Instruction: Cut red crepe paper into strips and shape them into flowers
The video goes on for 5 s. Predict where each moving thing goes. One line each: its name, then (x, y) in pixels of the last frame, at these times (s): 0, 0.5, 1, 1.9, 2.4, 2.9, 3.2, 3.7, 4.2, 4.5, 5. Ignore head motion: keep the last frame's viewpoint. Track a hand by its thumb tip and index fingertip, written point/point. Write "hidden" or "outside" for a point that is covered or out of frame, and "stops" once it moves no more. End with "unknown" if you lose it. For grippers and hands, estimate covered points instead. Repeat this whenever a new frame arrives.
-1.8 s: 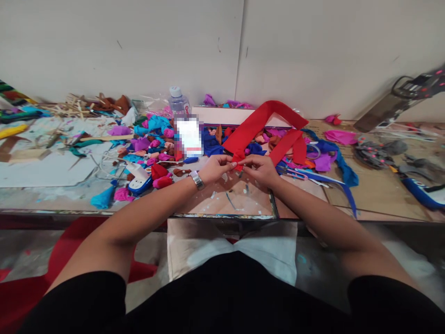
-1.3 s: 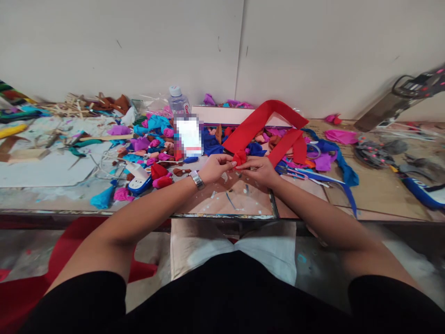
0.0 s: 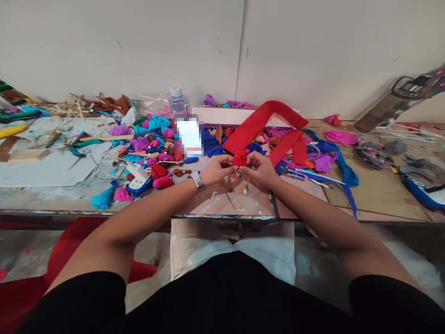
small red crepe paper flower: (239, 160) (237, 162) (244, 166) (243, 172) (241, 173) (239, 173) (240, 174) (241, 172) (236, 168) stops
left hand: (242, 169)/(238, 166) (239, 174)/(239, 165) (237, 171)/(237, 159) (239, 168)/(236, 169) (240, 167)/(236, 169) (240, 165)/(237, 168) (241, 166)/(237, 169) (242, 168)/(238, 168) (243, 174)/(238, 172) (242, 172)/(234, 173) (241, 174)/(234, 175)
right hand: (239, 169)/(248, 165) (238, 173)/(242, 154) (237, 173)/(238, 156) (238, 167)/(239, 167) (240, 167)/(238, 165) (239, 168)/(238, 166) (238, 168)/(238, 166) (240, 164)/(242, 164) (239, 166)/(239, 166) (238, 168)/(241, 166) (237, 170)/(236, 166)

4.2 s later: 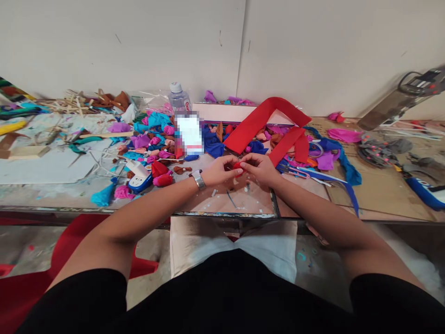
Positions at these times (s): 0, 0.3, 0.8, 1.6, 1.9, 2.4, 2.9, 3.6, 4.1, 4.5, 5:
left hand: (244, 171)/(238, 169) (243, 170)/(235, 170) (241, 172)/(234, 173) (246, 172)/(242, 173) (245, 169)/(243, 173) (243, 166)/(242, 170) (240, 167)/(241, 169) (238, 166)/(239, 167) (239, 161)/(239, 167) stops

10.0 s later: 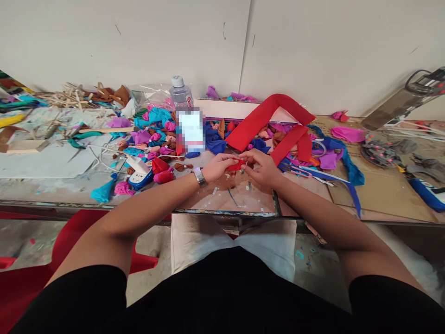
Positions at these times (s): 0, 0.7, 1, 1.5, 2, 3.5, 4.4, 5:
small red crepe paper flower: (236, 166) (234, 167) (235, 167) (233, 168) (234, 168) (235, 167) (238, 154) (236, 154)
right hand: (241, 166)/(239, 158) (244, 166)/(238, 163) (245, 165)/(241, 163) (243, 169)/(239, 167) (242, 169)/(240, 169) (241, 168)/(240, 165) (241, 165)/(242, 154) (241, 166)/(240, 151)

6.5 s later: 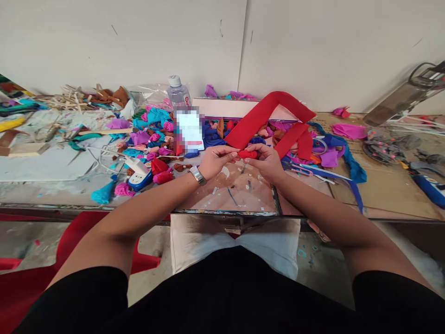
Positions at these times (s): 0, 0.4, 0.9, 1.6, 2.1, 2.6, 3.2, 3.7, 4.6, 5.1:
left hand: (240, 154)/(239, 151) (240, 155)/(238, 152) (241, 160)/(240, 153) (239, 158)/(239, 152) (242, 161)/(240, 158) (243, 162)/(242, 159) (244, 163)/(240, 160) (243, 163)/(242, 160) (242, 160)/(239, 159) (240, 158)/(237, 156)
right hand: (244, 161)/(248, 151) (243, 162)/(247, 152) (243, 163)/(246, 153) (244, 163)/(247, 151) (241, 166)/(243, 158) (241, 164)/(243, 161) (240, 164)/(243, 158) (243, 163)/(243, 158) (242, 163)/(242, 156) (244, 162)/(245, 149)

